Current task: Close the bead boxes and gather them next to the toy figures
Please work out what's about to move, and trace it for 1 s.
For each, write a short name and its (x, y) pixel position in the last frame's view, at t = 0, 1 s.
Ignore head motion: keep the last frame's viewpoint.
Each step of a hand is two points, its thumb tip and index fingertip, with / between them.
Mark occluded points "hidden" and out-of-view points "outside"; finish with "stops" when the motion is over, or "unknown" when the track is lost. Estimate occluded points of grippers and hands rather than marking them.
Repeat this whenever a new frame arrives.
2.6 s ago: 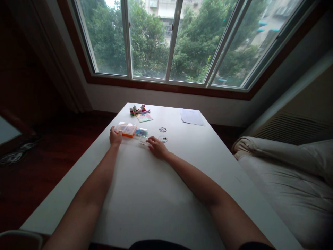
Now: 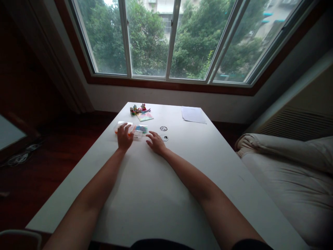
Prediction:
left hand: (132, 133)/(132, 126) (163, 154)/(162, 144)
right hand: (147, 141)/(146, 136) (166, 153)/(167, 144)

